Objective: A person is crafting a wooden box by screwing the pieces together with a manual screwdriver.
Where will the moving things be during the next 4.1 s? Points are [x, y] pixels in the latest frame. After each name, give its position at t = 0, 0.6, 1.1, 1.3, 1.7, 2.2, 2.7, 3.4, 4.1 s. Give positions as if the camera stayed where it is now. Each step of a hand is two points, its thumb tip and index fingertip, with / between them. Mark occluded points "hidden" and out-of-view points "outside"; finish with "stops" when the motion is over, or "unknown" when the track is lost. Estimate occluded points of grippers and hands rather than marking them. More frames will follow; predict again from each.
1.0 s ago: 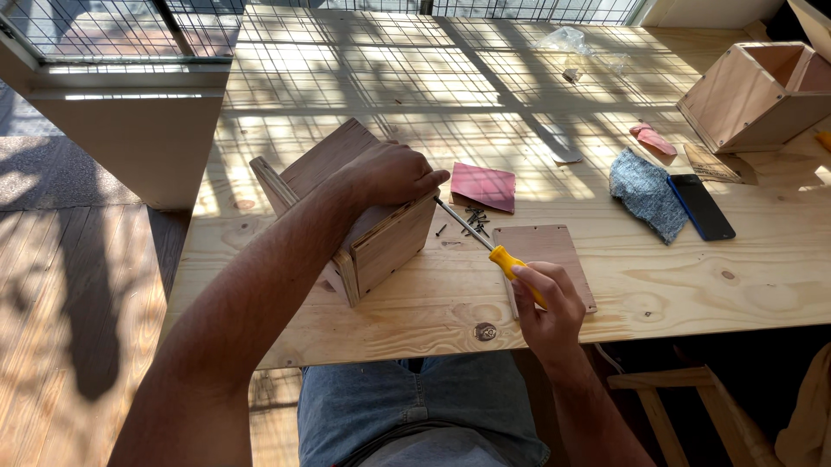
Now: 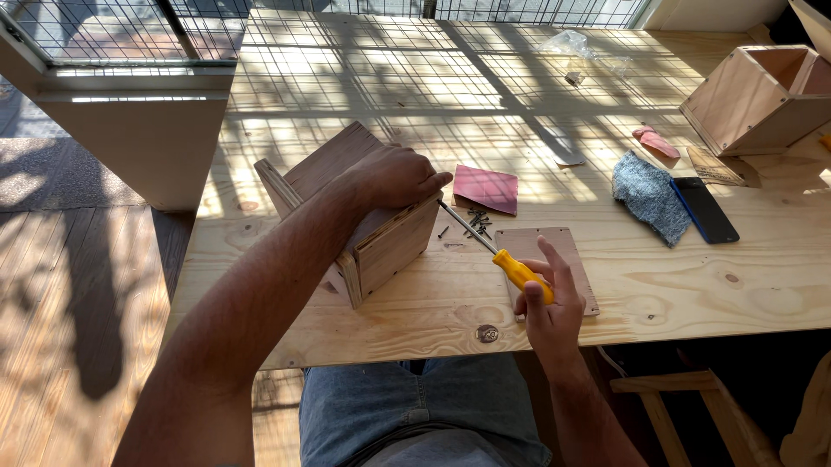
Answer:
right hand: [537, 290]/[540, 245] [516, 280]/[517, 257] [513, 280]/[522, 253] [511, 278]/[503, 265] [514, 272]/[493, 279] [520, 276]/[502, 255] [513, 275]/[507, 254] [505, 289]/[512, 248] [519, 279]/[500, 258]

